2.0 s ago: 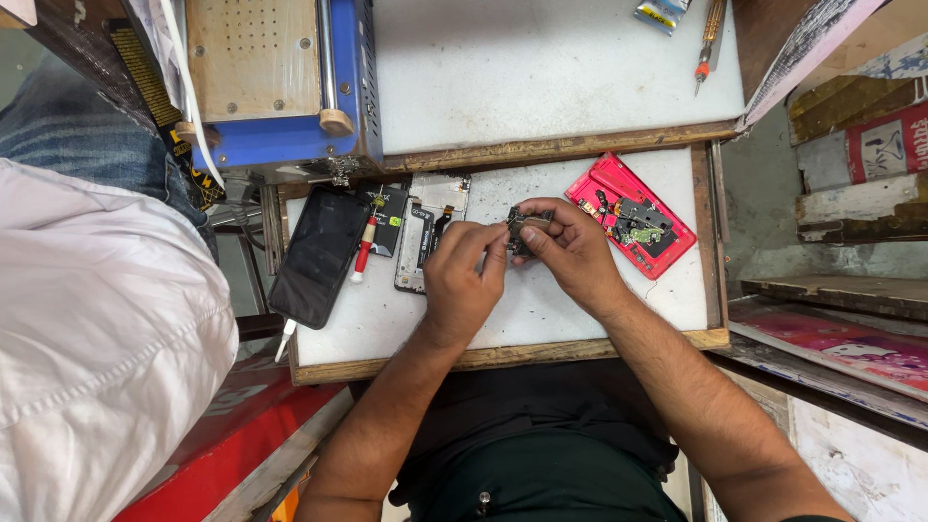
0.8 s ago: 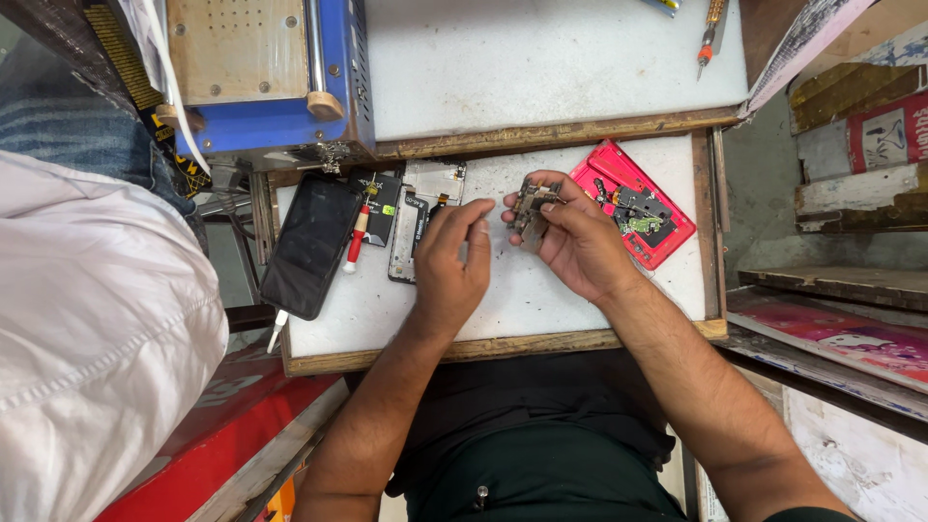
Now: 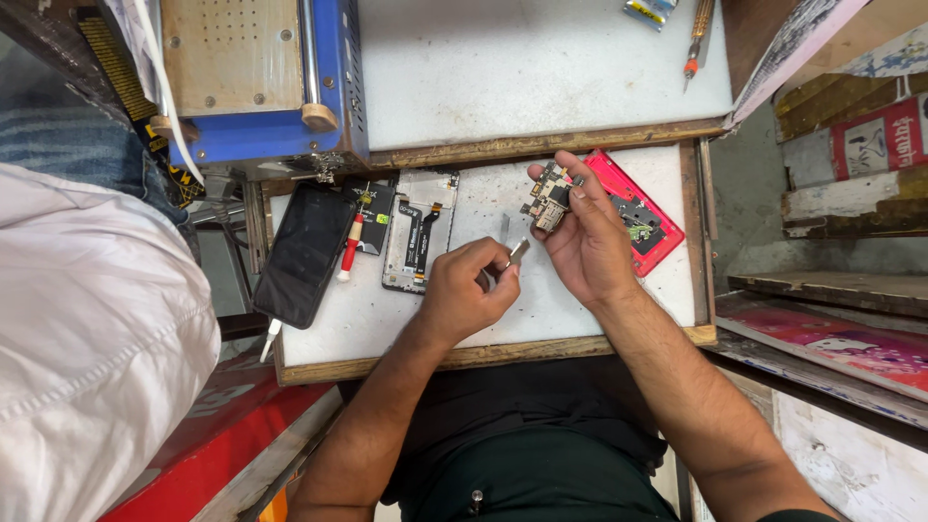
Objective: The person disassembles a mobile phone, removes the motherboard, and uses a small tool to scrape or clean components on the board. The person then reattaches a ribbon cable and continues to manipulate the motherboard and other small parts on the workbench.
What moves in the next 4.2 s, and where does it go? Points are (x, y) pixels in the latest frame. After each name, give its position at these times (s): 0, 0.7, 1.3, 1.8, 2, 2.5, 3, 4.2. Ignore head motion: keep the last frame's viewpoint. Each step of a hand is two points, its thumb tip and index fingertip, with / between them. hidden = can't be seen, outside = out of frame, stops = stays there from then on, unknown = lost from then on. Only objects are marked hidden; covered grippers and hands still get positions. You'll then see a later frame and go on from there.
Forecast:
phone motherboard: (551, 196) (507, 218) (502, 224) (505, 236) (512, 251) (520, 234) (574, 188) (530, 222)
left hand: (515, 269)/(506, 263) (496, 242)/(481, 200) (472, 239)/(480, 198) (515, 279)/(493, 214) (533, 280)/(507, 226) (524, 260)/(497, 211) (484, 232)/(480, 215) (503, 216)/(504, 204)
right hand: (577, 187)/(560, 152) (538, 222)/(532, 174) (533, 241)/(531, 188) (538, 233)/(521, 191) (536, 255)/(488, 232) (555, 210)/(497, 217) (568, 191)/(568, 172) (516, 233)/(521, 227)

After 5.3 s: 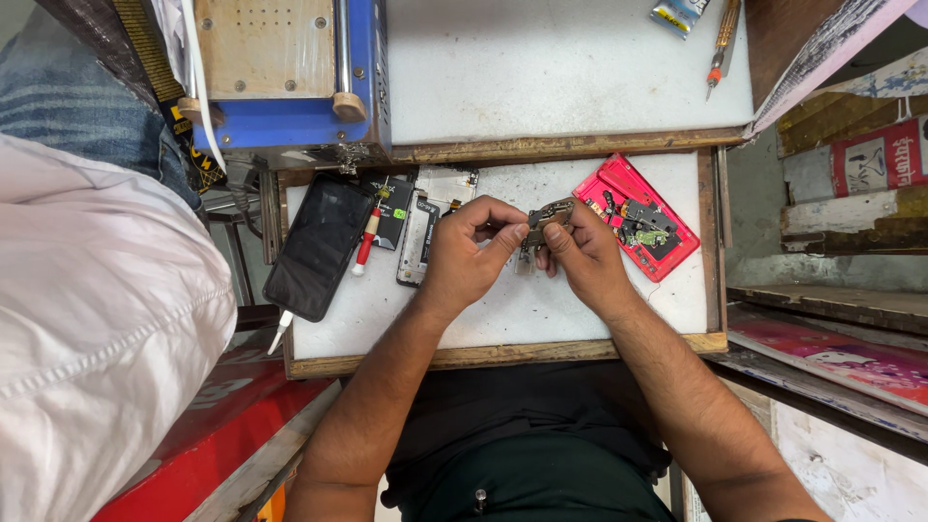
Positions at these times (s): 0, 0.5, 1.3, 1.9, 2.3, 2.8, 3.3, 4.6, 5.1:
phone motherboard: (547, 223) (543, 212) (558, 197) (553, 214) (548, 205) (542, 214) (543, 219) (572, 203) (567, 209)
left hand: (524, 227)/(524, 222) (533, 231)/(530, 214) (515, 224)/(514, 215) (512, 220)/(512, 208) (507, 215)/(506, 207) (499, 213)/(500, 201) (503, 214)/(502, 200) (510, 216)/(509, 211) (520, 223)/(521, 213)
right hand: (550, 225)/(544, 231) (537, 229)/(531, 191) (569, 207)/(555, 199) (561, 222)/(560, 208) (563, 217)/(550, 207) (569, 217)/(545, 185) (560, 228)/(538, 200) (565, 211)/(572, 190) (565, 215)/(557, 206)

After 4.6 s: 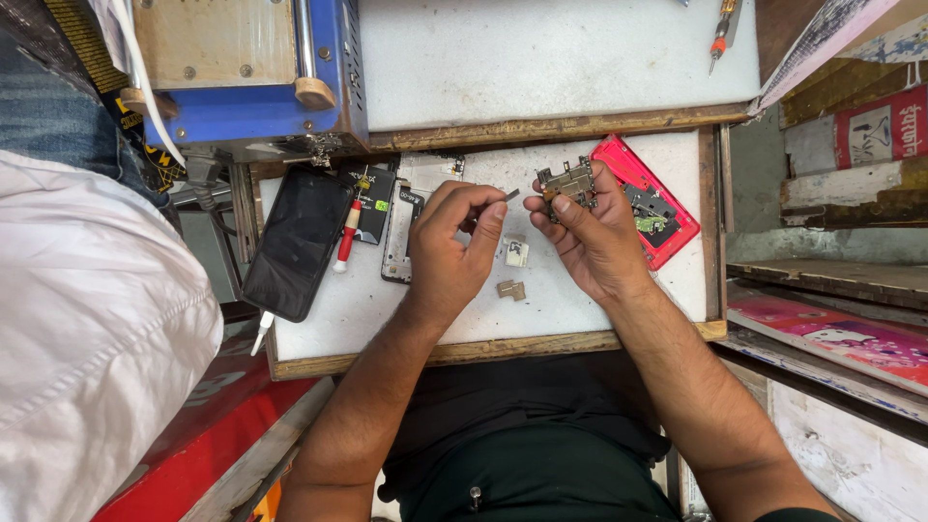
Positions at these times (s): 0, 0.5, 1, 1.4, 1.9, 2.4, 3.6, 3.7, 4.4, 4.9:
phone motherboard: (567, 187) (561, 194) (551, 204) stops
small thin metal blade: (509, 197) (517, 203) (516, 204) (518, 209) (522, 218) (526, 212) (528, 208) (526, 208) stops
left hand: (500, 205)/(500, 199) (512, 212)/(512, 201) (512, 215)/(516, 195) (514, 212)/(515, 201) (518, 224)/(525, 216) (522, 216)/(522, 205) (523, 219)/(527, 218) (521, 218)/(522, 217) (518, 216)/(514, 203) (516, 219)/(515, 203)
right hand: (560, 196)/(566, 173) (559, 201)/(551, 191) (545, 215)/(537, 206) (540, 220)/(539, 206) (544, 226)/(539, 213) (546, 219)/(544, 210) (554, 217)/(543, 214) (560, 214)/(549, 212) (544, 217)/(546, 207) (542, 220)/(543, 207)

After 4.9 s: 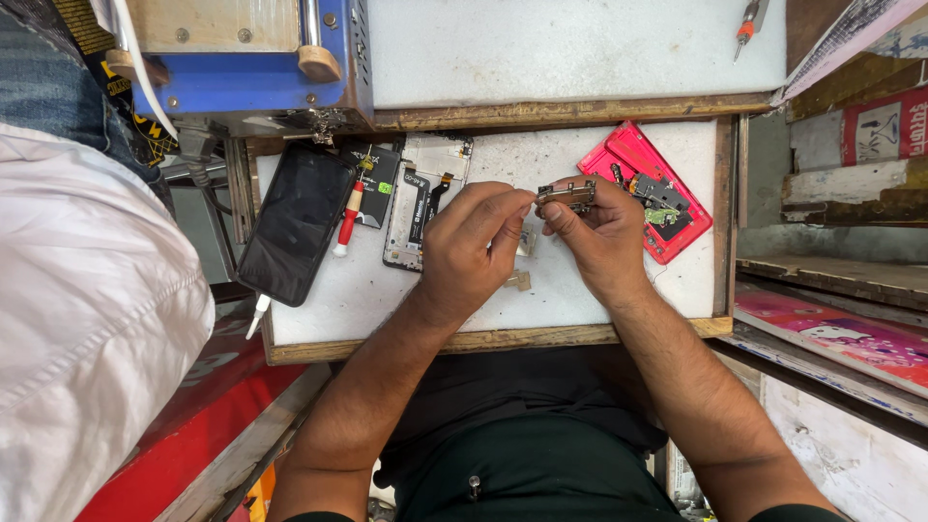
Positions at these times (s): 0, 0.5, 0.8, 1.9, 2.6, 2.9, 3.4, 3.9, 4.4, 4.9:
left hand: (527, 207)/(527, 191) (526, 211)/(528, 202) (524, 217)/(530, 211) (526, 198)/(531, 186) (519, 197)/(535, 175) (525, 200)/(543, 181) (526, 200)/(542, 183) (525, 204)/(539, 190) (538, 216)/(542, 195) (543, 218)/(547, 197)
right hand: (551, 209)/(553, 195) (553, 215)/(554, 202) (556, 220)/(552, 212) (534, 210)/(557, 183) (571, 197)/(597, 173) (558, 205)/(578, 185) (545, 211)/(557, 190) (545, 212)/(556, 197) (552, 213)/(571, 200) (554, 214)/(575, 199)

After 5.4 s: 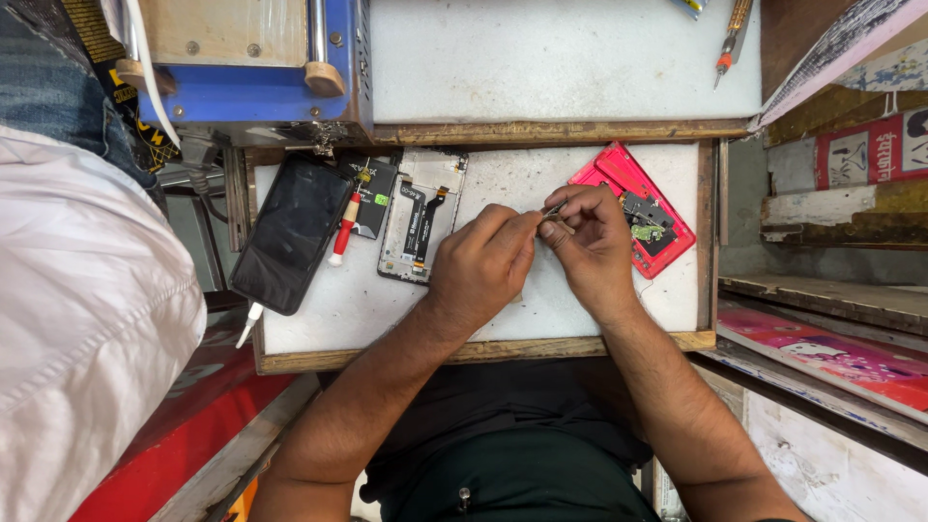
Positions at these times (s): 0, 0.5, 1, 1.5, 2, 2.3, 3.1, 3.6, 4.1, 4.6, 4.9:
phone motherboard: (557, 216) (556, 217) (553, 221) (542, 239) (542, 233) (548, 225) (564, 217) (557, 219) (556, 223) stops
small thin metal blade: hidden hidden hidden (528, 236) (530, 233) (521, 205) (534, 224) (527, 210) (529, 214) hidden hidden
left hand: (533, 235)/(536, 212) (530, 230)/(533, 212) (522, 229)/(531, 214) (520, 236)/(528, 227) (525, 232)/(530, 226) (514, 210)/(516, 203) (528, 225)/(530, 217) (523, 219)/(525, 204) (526, 223)/(531, 200) stops
right hand: (542, 229)/(566, 212) (541, 229)/(564, 214) (538, 234)/(556, 220) (537, 244)/(551, 235) (538, 238)/(553, 229) (542, 232)/(575, 201) (552, 228)/(587, 174) (548, 226)/(552, 206) stops

